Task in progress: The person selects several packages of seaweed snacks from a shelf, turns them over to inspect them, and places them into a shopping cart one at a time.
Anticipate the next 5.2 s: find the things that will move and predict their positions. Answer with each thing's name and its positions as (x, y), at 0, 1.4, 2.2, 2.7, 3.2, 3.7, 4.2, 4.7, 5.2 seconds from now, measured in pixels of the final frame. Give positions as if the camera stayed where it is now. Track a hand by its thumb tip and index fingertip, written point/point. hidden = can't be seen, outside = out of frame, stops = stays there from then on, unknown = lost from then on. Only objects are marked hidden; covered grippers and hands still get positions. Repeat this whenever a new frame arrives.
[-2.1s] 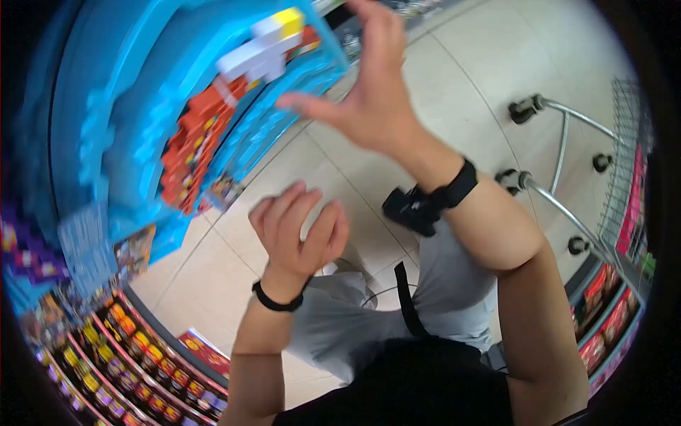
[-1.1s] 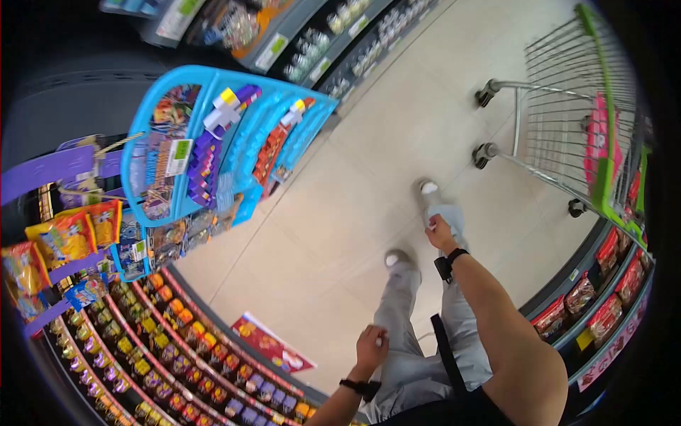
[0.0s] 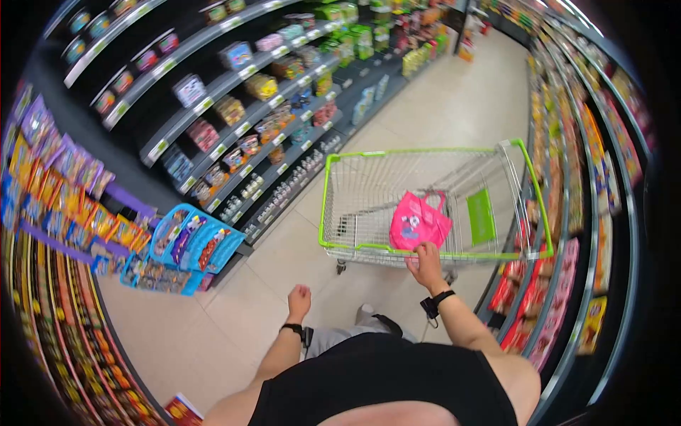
shopping cart with green trim: (426, 204) (446, 160) hidden hidden (468, 92) (465, 79) (460, 71) (454, 66) (448, 61)
left hand: (309, 288)/(306, 290) outside unknown
right hand: (408, 261)/(417, 252) (414, 161)/(419, 165) unknown

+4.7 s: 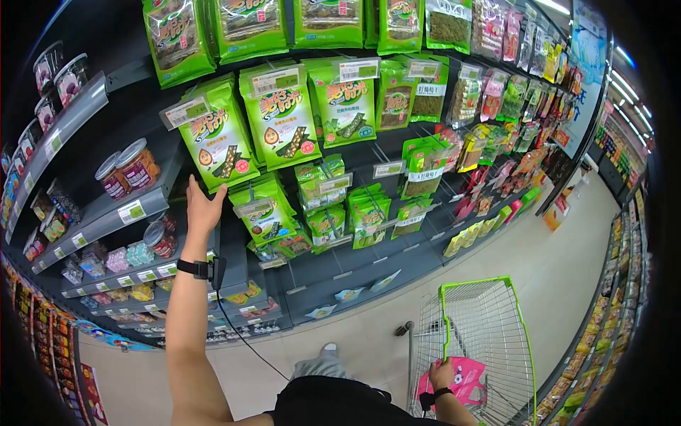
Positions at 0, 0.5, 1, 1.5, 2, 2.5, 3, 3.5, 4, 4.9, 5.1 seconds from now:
green seaweed snack pack: (217, 140) (212, 148) (207, 162) (295, 233) (431, 298) (394, 286) (410, 301) (466, 382) (430, 347) (422, 381) (431, 379)
left hand: (223, 187)/(190, 175) (211, 180)/(202, 178) (193, 203)/(192, 186) (289, 277)/(280, 252) (403, 326)/(398, 309) (378, 305)/(377, 286) (391, 307)/(397, 296) (407, 336)/(409, 332) (437, 371)/(435, 361) (410, 357)/(408, 348) (401, 352)/(399, 343)
right hand: (435, 365)/(445, 363) (434, 363)/(443, 364) (433, 368)/(439, 370) (428, 368)/(448, 366) (425, 316)/(428, 305) (414, 305)/(415, 293) (424, 323)/(426, 315) (469, 389)/(471, 389) (443, 355)/(446, 354) (441, 387)/(438, 387) (454, 380)/(452, 380)

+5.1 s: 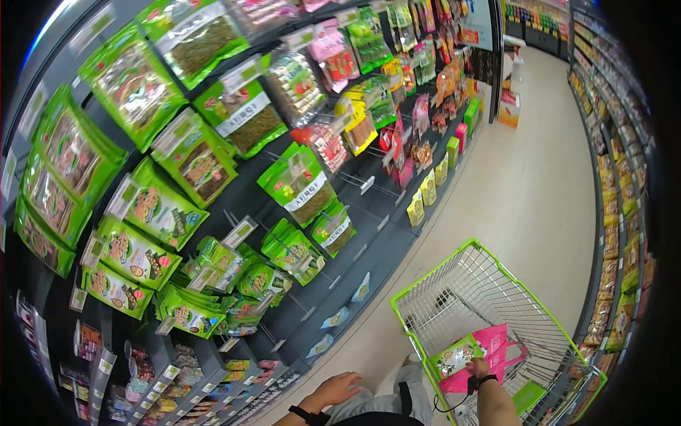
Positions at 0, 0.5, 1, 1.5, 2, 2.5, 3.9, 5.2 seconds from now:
shopping cart with green trim: (490, 330) (490, 330) (490, 330) (490, 330) (490, 330) (490, 330) (490, 330) (524, 394)
green seaweed snack pack: (115, 291) (115, 291) (115, 291) (113, 290) (115, 308) (137, 329) (325, 348) (457, 339)
left hand: (361, 389)/(360, 379) (299, 400)/(300, 391) (267, 412)/(266, 404) (253, 414)/(253, 407) (251, 411)/(251, 403) (252, 405)/(252, 397) (288, 370)/(293, 364) (464, 361)/(469, 352)
right hand: (471, 359)/(471, 358) (290, 342)/(291, 340) (133, 320)/(124, 293) (129, 307)/(131, 291) (116, 309)/(119, 305) (130, 337)/(131, 332) (320, 368)/(322, 365) (465, 365)/(468, 360)

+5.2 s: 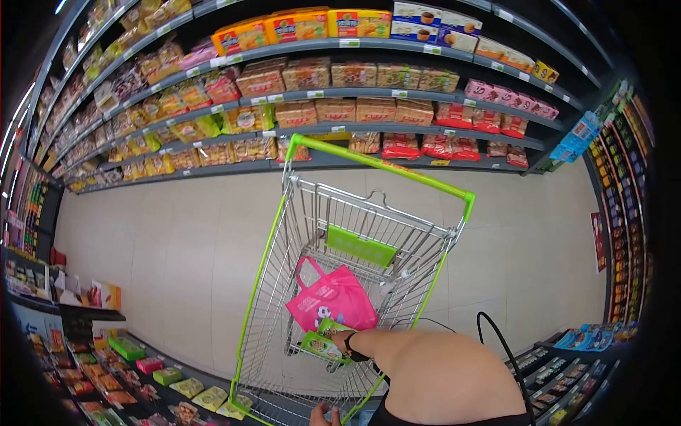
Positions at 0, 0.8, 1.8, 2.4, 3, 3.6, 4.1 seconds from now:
shopping cart with green trim: (340, 277) (343, 286) (320, 303) stops
green seaweed snack pack: (322, 344) (332, 340) (329, 329) stops
left hand: (335, 411)/(325, 406) (360, 416)/(351, 411) outside outside outside outside outside
right hand: (341, 346)/(334, 343) (345, 337)/(346, 337) (352, 398)/(355, 397) unknown

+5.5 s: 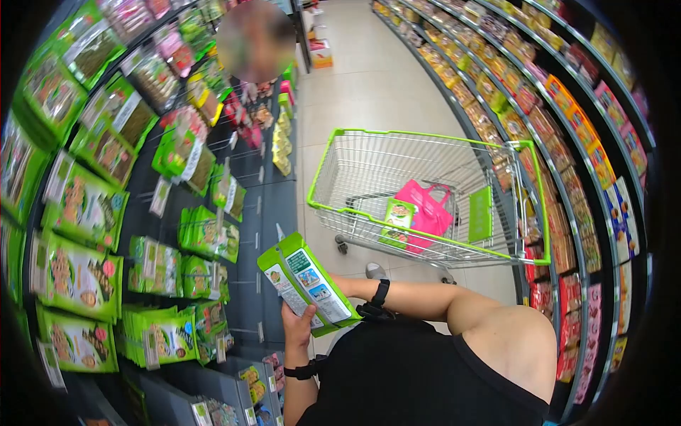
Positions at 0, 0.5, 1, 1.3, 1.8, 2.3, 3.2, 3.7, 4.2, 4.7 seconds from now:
shopping cart with green trim: (426, 197) (426, 197) (426, 197) (426, 197) (426, 197) (426, 197) (426, 197) (378, 173) (382, 171) (393, 177)
green seaweed snack pack: (306, 285) (340, 224) (418, 161) (408, 157) (381, 167) (404, 214) (381, 198) (392, 223) stops
green seaweed snack pack: (80, 277) (80, 277) (80, 277) (80, 277) (80, 277) (80, 277) (80, 277) (80, 277) (78, 279) (88, 289)
left hand: (313, 305)/(301, 290) (340, 244)/(326, 233) (418, 173)/(410, 168) (393, 173)/(390, 173) (384, 182)/(378, 180) (377, 202)/(375, 201) (310, 241)/(307, 241) (109, 316)/(101, 322) (90, 301)/(88, 312) (85, 324)/(89, 328)
right hand: (307, 298)/(290, 279) (367, 234)/(360, 217) (410, 177)/(401, 173) (415, 163)/(402, 166) (385, 182)/(385, 181) (409, 224)/(409, 224) (372, 203)/(372, 208) (367, 209)/(369, 211) (364, 203)/(367, 209) (370, 213)/(372, 220)

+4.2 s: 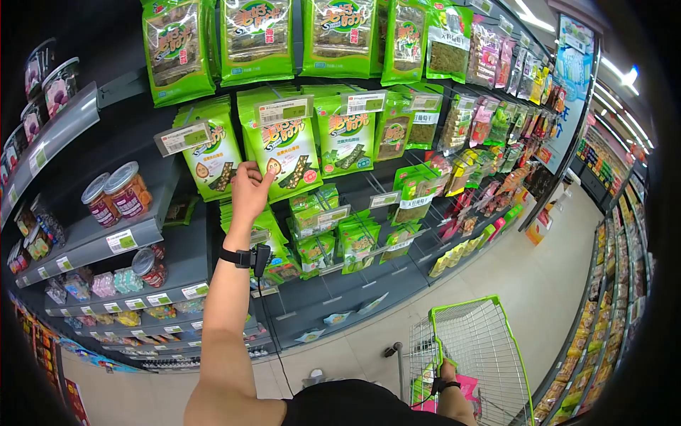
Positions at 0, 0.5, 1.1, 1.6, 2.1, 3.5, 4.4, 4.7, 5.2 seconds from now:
shopping cart with green trim: (476, 357) (475, 368) (473, 408) stops
green seaweed snack pack: (283, 149) (295, 178) (401, 302) (447, 323) (428, 333) (431, 330) (433, 399) (429, 397) (423, 386)
left hand: (272, 171)/(257, 167) (261, 182)/(259, 188) (380, 298)/(375, 292) (445, 337)/(449, 320) (424, 331)/(419, 300) (427, 331)/(426, 320) (428, 356)/(428, 352) (440, 359)/(441, 355) (387, 279)/(385, 275)
right hand: (443, 358)/(438, 363) (437, 368)/(432, 372) (429, 363)/(441, 360) (443, 326)/(432, 320) (423, 342)/(413, 338) (439, 345)/(434, 349) (423, 406)/(422, 411) (413, 397)/(417, 395) (426, 396)/(425, 398)

